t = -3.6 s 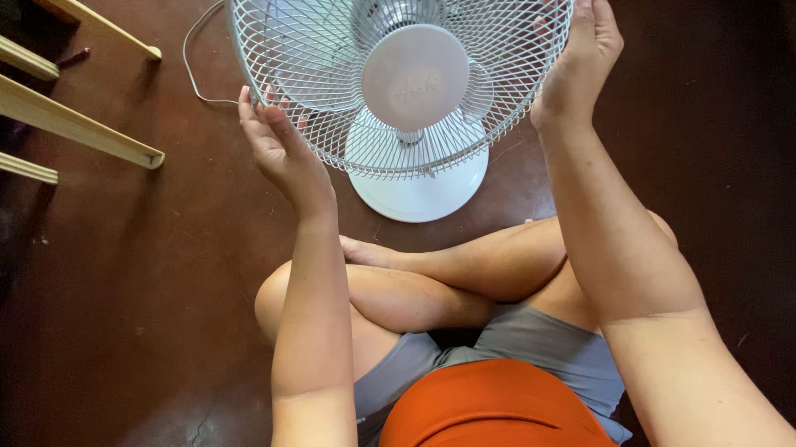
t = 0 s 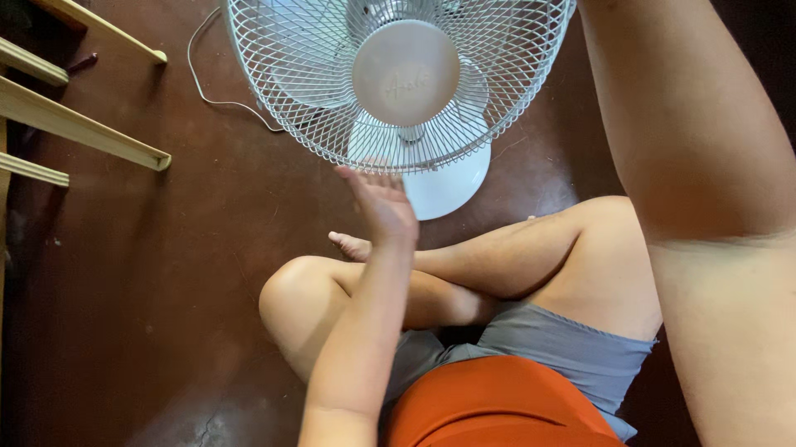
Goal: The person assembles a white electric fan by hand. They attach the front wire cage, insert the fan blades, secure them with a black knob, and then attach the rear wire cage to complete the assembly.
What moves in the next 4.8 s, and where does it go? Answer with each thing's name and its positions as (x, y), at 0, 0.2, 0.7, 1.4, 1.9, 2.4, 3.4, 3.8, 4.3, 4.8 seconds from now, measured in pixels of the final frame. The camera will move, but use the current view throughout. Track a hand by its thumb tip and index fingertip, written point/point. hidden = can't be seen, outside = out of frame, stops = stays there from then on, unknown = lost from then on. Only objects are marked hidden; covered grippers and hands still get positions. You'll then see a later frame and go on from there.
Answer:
white wire front fan cage: (404, 71) (404, 71) (404, 71) (404, 71) (387, 68) (389, 69) (389, 65) (389, 66) (394, 67) (397, 65)
left hand: (337, 176)/(365, 176) (269, 178)/(293, 151) (200, 190)/(218, 172) (201, 128)/(211, 104) (267, 90)/(229, 56) (291, 87)/(229, 59) (249, 94)/(239, 74) (239, 101)/(232, 79) (326, 153)/(333, 145) (391, 149)/(426, 158)
right hand: outside outside (637, 59)/(597, 49) (607, 7)/(578, 19) outside/(553, 20) outside/(558, 35) outside/(547, 11) outside/(546, 12) outside/(554, 18) outside/(556, 13)

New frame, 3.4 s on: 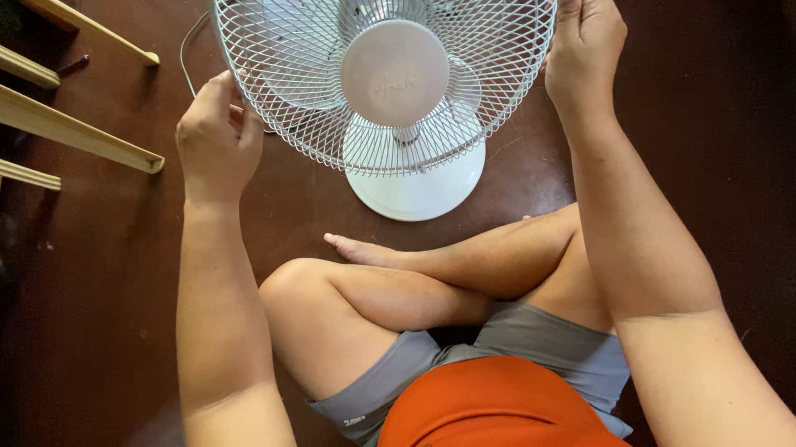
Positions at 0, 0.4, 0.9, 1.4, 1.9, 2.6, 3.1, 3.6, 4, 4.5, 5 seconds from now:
white wire front fan cage: (393, 71) (393, 71) (397, 72) (401, 69) (403, 72) (402, 63) (401, 73) (393, 79) (391, 77) (419, 117) (491, 231)
left hand: (251, 98)/(242, 77) (242, 105)/(234, 82) (328, 156)/(335, 147) (394, 152)/(429, 161) (383, 160)/(423, 177) (388, 148)/(427, 174) (320, 156)/(338, 135) (263, 133)/(245, 110) (278, 124)/(243, 105) (280, 187)/(263, 146) (337, 239)/(353, 208)
right hand: outside/(552, 16) outside/(551, 17) outside/(558, 23) outside/(561, 18) outside/(561, 15) outside/(560, 16) outside/(555, 17) outside/(553, 18) outside/(560, 9) (638, 18)/(611, 40) (674, 147)/(629, 159)

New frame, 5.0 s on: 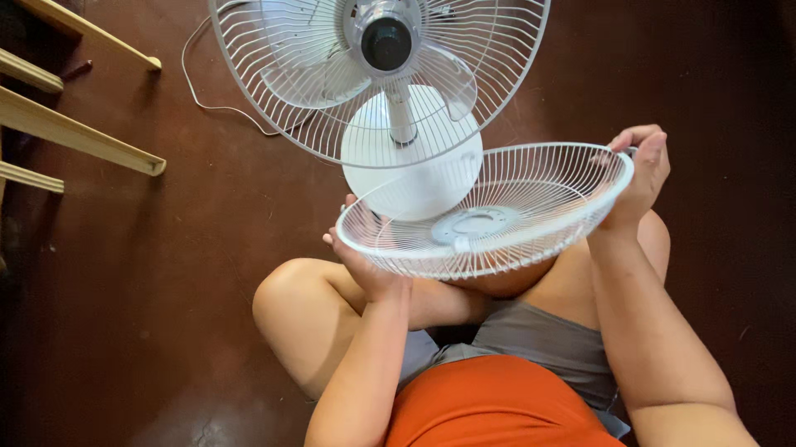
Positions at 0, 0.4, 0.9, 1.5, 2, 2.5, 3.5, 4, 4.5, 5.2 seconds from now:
white wire front fan cage: (480, 214) (513, 191) (521, 135) (535, 117) (530, 126) (520, 125) stops
left hand: (332, 228)/(348, 198) (394, 210)/(378, 188) (440, 152)/(427, 140) (474, 174)/(458, 145) (476, 176)/(455, 146) (474, 172)/(449, 155) (302, 68)/(329, 68) (310, 13)/(335, 20) (313, 8)/(337, 21) (320, 50)/(345, 50)
right hand: (661, 137)/(618, 150) (638, 125)/(631, 113) (622, 124)/(619, 113) (610, 139)/(610, 138) (598, 143)/(594, 149) (589, 148)/(599, 147) (403, 87)/(409, 41) (390, 60)/(403, 20) (407, 53)/(396, 21) (378, 46)/(414, 35)

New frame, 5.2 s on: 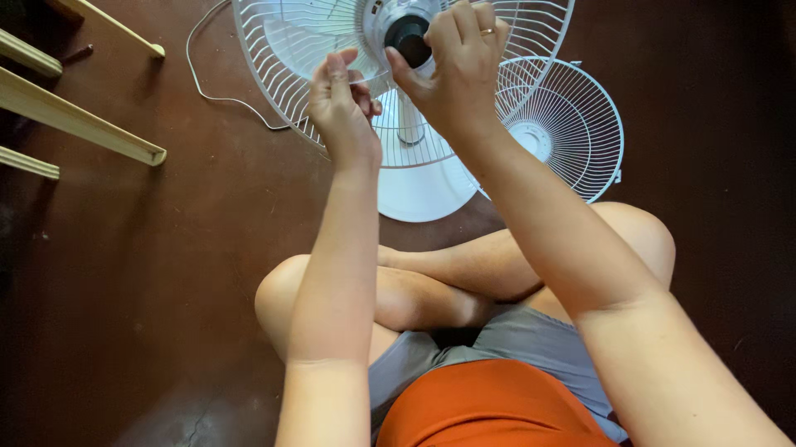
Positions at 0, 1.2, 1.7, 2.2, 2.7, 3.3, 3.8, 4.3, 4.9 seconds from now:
right hand: (390, 54)/(428, 44) (383, 55)/(432, 37) (429, 65)/(430, 39) (397, 65)/(426, 27) (421, 65)/(430, 37) (425, 70)/(413, 38) (411, 62)/(431, 38) (425, 71)/(415, 34) (394, 59)/(431, 38)

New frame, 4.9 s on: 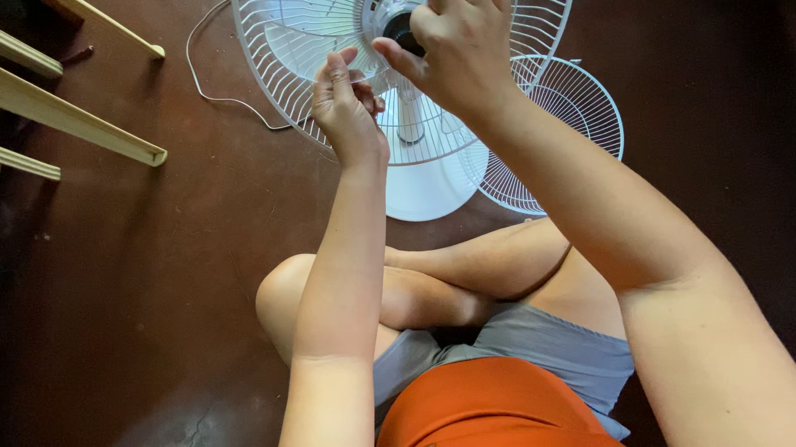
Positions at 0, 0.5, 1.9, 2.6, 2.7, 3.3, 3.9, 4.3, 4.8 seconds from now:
black knob: (403, 36) (402, 42) (404, 38) (404, 41) (402, 40) (401, 77) (426, 195) (431, 190) (435, 184)
right hand: (394, 58)/(432, 37) (425, 65)/(413, 29) (415, 61)/(434, 44) (428, 62)/(409, 39) (424, 58)/(413, 38) (402, 100)/(431, 79) (436, 206)/(436, 196) (439, 186)/(438, 182) (441, 186)/(440, 183)

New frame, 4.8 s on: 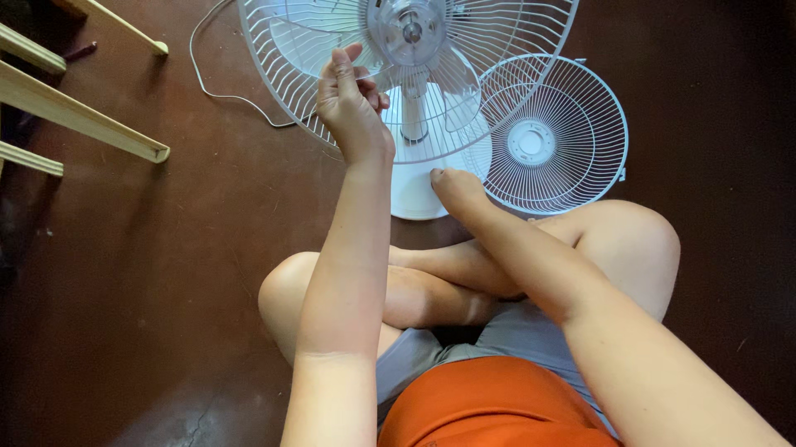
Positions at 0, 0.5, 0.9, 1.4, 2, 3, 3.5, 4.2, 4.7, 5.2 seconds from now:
clear plastic fan blades: (409, 30) (409, 26) (411, 28) (412, 28) (412, 30) (415, 40) (341, 73) (203, 144) (316, 148) (345, 172)
left hand: (336, 52)/(361, 50) (335, 51)/(359, 49) (338, 52)/(362, 49) (340, 54)/(366, 53) (412, 50)/(392, 28) (409, 55)/(402, 37) (325, 93)/(309, 68) (198, 147)/(203, 143) (312, 153)/(314, 155) (339, 172)/(342, 173)
right hand: (445, 182)/(444, 179) (458, 190)/(459, 177) (578, 13)/(573, 27) outside stops

